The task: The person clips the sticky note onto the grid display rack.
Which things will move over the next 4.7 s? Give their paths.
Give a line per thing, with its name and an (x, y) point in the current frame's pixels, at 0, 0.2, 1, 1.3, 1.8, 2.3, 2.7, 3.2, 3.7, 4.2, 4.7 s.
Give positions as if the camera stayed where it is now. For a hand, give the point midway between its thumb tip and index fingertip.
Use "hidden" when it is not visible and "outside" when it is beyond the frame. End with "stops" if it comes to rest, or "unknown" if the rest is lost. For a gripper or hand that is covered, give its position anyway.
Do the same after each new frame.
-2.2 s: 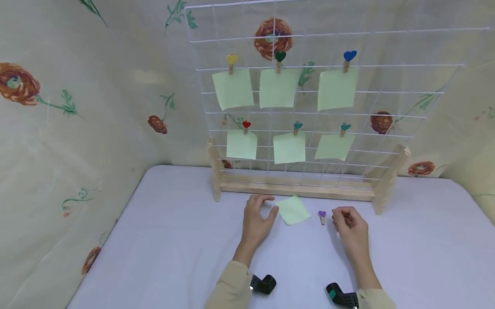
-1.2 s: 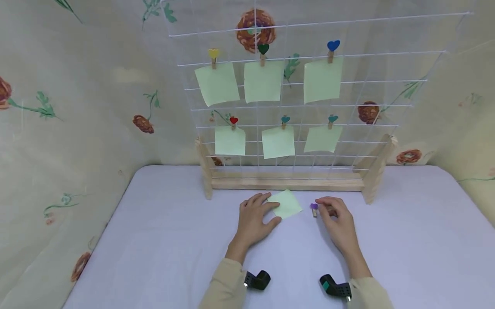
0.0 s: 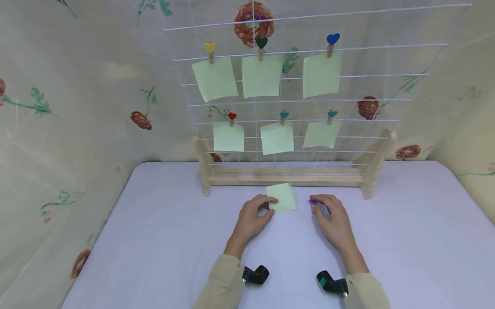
light green sticky note: (282, 197) (281, 197) (281, 192) (291, 188) (301, 184) (311, 180) (316, 176) (328, 166) (336, 156) (343, 145) (352, 135)
wooden clothespin with purple heart: (313, 203) (313, 203) (311, 203) (313, 203) (318, 199) (321, 198) (327, 198) (327, 198) (335, 193) (347, 186) (367, 169)
left hand: (282, 202) (282, 201) (281, 192) (289, 189) (299, 185) (307, 181) (312, 178) (321, 169) (329, 160) (337, 151) (343, 142)
right hand: (317, 199) (317, 199) (316, 200) (317, 199) (321, 195) (324, 194) (330, 192) (330, 192) (338, 189) (351, 182) (369, 167)

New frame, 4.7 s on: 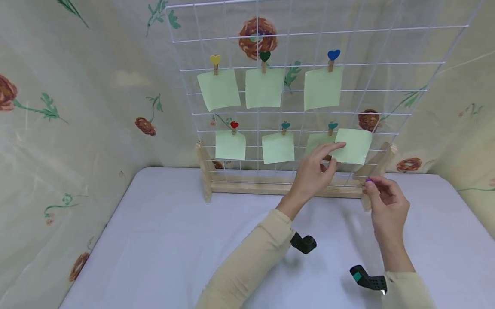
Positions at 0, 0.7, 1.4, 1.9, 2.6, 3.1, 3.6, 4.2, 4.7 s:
light green sticky note: (352, 146) (360, 133) (364, 122) (365, 117) (368, 113) stops
wooden clothespin with purple heart: (367, 180) (379, 153) (388, 130) (390, 119) (394, 101) (394, 93) (390, 90) (384, 89) (382, 90)
left hand: (344, 152) (350, 141) (354, 130) (354, 126) (356, 122) stops
right hand: (369, 178) (381, 152) (391, 129) (394, 119) (397, 101) (397, 93) (394, 89) (388, 87) (386, 88)

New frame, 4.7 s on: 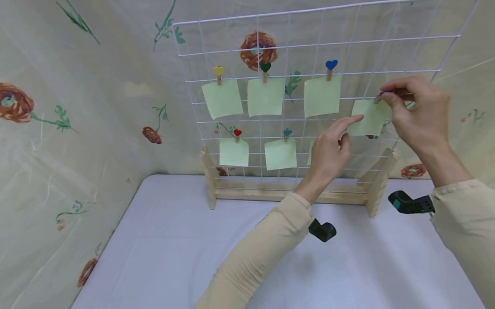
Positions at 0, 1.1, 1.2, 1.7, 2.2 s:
right hand: (384, 94) (382, 95) (382, 94) (381, 97) (387, 106)

